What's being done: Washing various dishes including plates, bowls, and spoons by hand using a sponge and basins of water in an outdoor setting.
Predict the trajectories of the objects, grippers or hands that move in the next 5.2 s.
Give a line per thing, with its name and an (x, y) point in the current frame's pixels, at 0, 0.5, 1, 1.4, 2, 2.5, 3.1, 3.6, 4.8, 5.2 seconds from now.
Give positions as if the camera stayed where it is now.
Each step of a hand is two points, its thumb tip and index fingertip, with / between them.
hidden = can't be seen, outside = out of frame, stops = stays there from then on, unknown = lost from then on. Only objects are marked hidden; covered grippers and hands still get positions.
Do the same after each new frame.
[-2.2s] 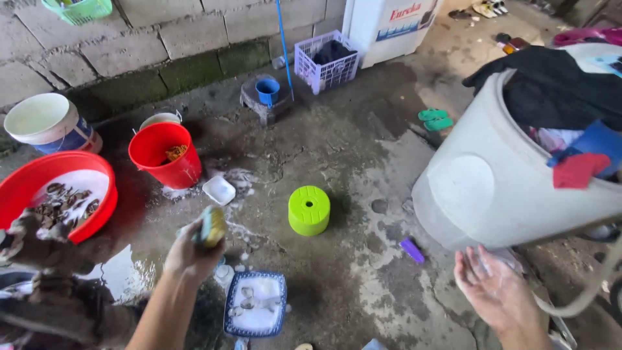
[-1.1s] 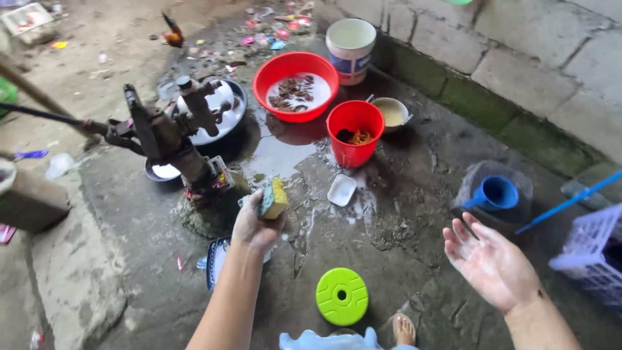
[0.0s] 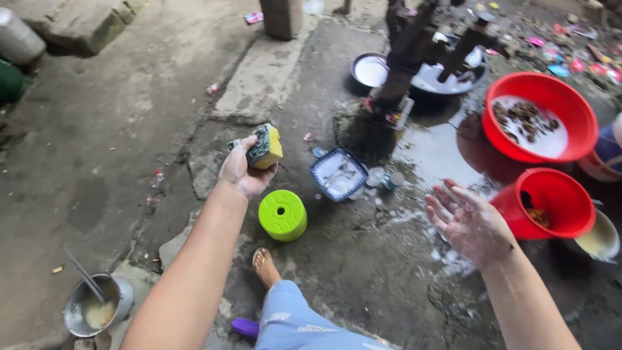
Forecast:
yellow and green sponge: (263, 147) (176, 95) (166, 36) (198, 23) outside outside outside outside (413, 36) (419, 25)
left hand: (255, 139)/(262, 140) (170, 82)/(178, 96) (162, 20)/(168, 32) (192, 10)/(197, 24) outside outside outside outside (412, 35)/(415, 36) (423, 17)/(428, 21)
right hand: (451, 189)/(447, 183) (289, 88)/(295, 87) (284, 17)/(286, 20) outside outside outside outside outside (402, 59)/(405, 62) (415, 17)/(423, 27)

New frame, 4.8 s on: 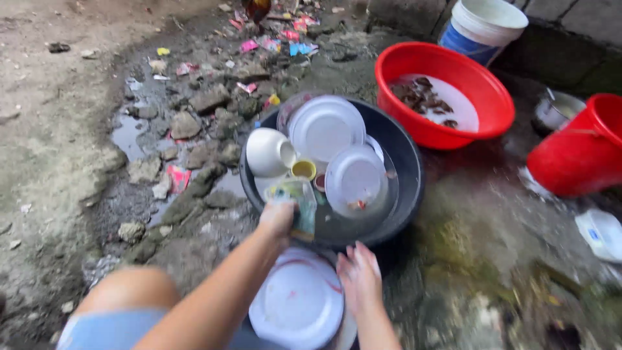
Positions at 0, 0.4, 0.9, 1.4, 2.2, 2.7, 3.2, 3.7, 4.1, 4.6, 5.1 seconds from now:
yellow and green sponge: (296, 209) (342, 195) (395, 228) (418, 250) (397, 219) (407, 214) (431, 214) (443, 237) (394, 270) (383, 280) (374, 288)
white plate with red markings: (356, 181) (356, 181) (359, 193) (407, 175) (299, 288) (304, 316) (304, 316) (304, 316) (304, 316) (304, 316) hidden
stack of plates with dark stripes: (374, 151) (374, 151) (374, 151) (374, 151) (374, 151) (374, 151) (383, 156) (371, 163) (359, 207) (323, 326) (314, 331)
orange-handled utensil: hidden hidden hidden (370, 170) (370, 170) (370, 170) (370, 170) (356, 157) (342, 158) (359, 203) (359, 203)
left hand: (301, 210)/(293, 201) (342, 179)/(334, 168) (345, 198)/(324, 184) (400, 187)/(398, 173) (286, 313)/(295, 312) (355, 196)/(352, 193) (358, 191)/(362, 184) (357, 164)/(347, 163) (346, 177)/(335, 172) (288, 339)/(290, 330) (296, 286)/(297, 286)
right hand: (356, 256)/(357, 250) (387, 207)/(398, 193) (399, 231)/(410, 217) (428, 255)/(436, 244) (403, 226)/(408, 215) (413, 222)/(422, 207) (437, 224)/(450, 208) (450, 249)/(454, 219) (401, 257)/(388, 259) (344, 306)/(348, 316) (356, 303)/(364, 296)

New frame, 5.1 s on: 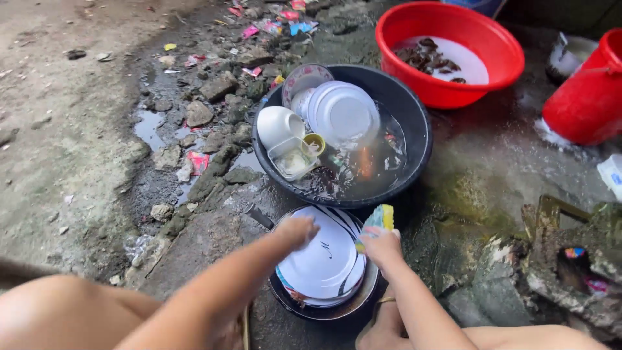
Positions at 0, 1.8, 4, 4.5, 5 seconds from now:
yellow and green sponge: (377, 226) (383, 175) hidden hidden (357, 187)
stack of white round plates: (344, 116) (364, 127) hidden hidden hidden
white square bowl: (303, 103) (303, 103) (330, 115) (350, 114) (356, 127)
left hand: (308, 235)/(309, 235) (339, 138)/(344, 125) (329, 112)/(312, 121) (364, 131)/(360, 121) (366, 153)/(369, 143)
right hand: (361, 239)/(369, 234) (365, 192)/(372, 176) unknown

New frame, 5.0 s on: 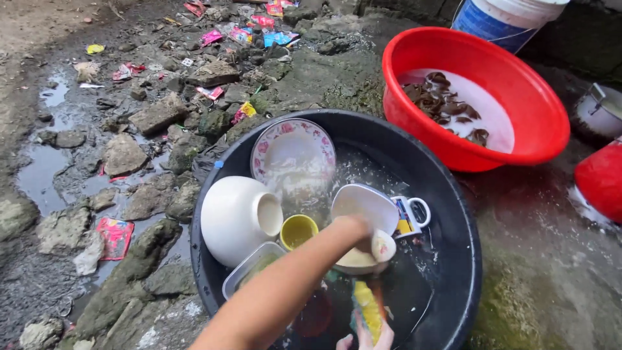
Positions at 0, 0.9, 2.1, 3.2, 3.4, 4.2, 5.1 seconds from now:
yellow and green sponge: (367, 309) (365, 307) outside hidden hidden outside outside
white square bowl: (365, 210) (359, 220) outside outside outside outside outside
left hand: (381, 253)/(380, 228) (355, 218)/(393, 219) outside outside outside outside outside
right hand: (353, 317)/(373, 319) (351, 333)/(348, 314) outside outside outside outside outside

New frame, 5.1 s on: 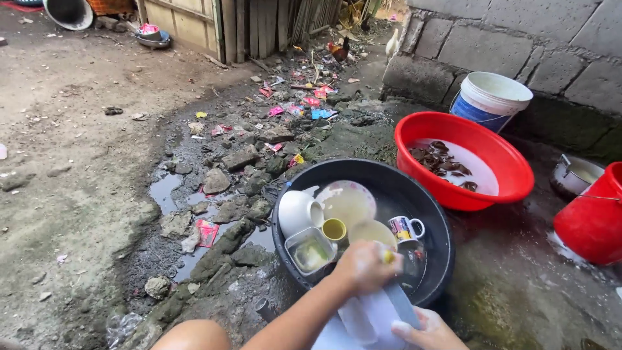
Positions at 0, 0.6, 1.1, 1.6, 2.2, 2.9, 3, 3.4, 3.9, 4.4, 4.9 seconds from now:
yellow and green sponge: (383, 257) (399, 254) (366, 247) (373, 238) (356, 270) (352, 224) (358, 223) (389, 264) (396, 303) (377, 273) (414, 296)
white square bowl: (377, 313) (405, 278) (403, 281) (388, 298) (399, 275) (400, 264) (397, 271) (395, 299) (374, 306) (378, 298) (396, 274)
left hand: (397, 260)/(386, 272) (416, 276)/(424, 256) (376, 253)/(381, 240) (374, 233)/(380, 240) (346, 264)/(363, 263) (356, 212)/(356, 232) (360, 213)/(355, 234) (396, 268)/(395, 278) (412, 326)/(402, 318) (390, 301)/(400, 273) (441, 325)/(426, 304)
right hand: (393, 326)/(392, 321) (435, 277)/(423, 257) (434, 279)/(420, 263) (410, 295)/(403, 273) (426, 281)/(420, 264) (456, 281)/(415, 261) (448, 279)/(417, 266) (415, 295)/(390, 288) (421, 295)/(397, 293) (418, 292)/(401, 287) (441, 274)/(413, 281)

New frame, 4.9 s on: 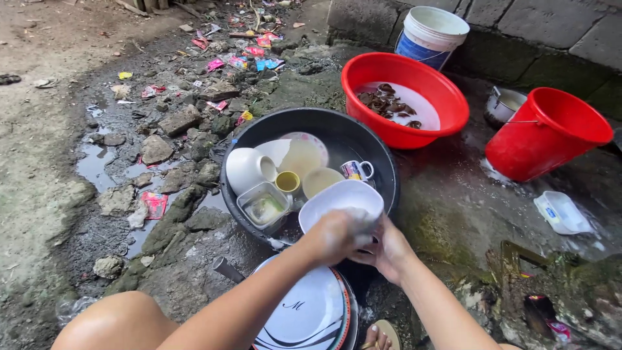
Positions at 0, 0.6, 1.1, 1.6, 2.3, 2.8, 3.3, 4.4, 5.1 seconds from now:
yellow and green sponge: (358, 226) (296, 195) (338, 219) (329, 194) (412, 176) outside outside outside (366, 202)
white square bowl: (341, 209) (349, 216) (368, 214) (344, 221) (420, 227) outside outside outside hidden
cream round bowl: (323, 183) (323, 183) (323, 183) (323, 183) (323, 183) (323, 183) (323, 183) (323, 183) (328, 198)
left hand: (382, 246)/(369, 231) (300, 190)/(301, 197) (341, 227)/(360, 209) (356, 206)/(368, 177) (438, 184)/(414, 186) outside outside outside (327, 197)/(330, 199)
right hand: (380, 202)/(358, 213) (369, 221)/(370, 197) (381, 217)/(378, 199) (348, 227)/(346, 207) (387, 235)/(407, 209) outside outside outside (362, 206)/(379, 195)

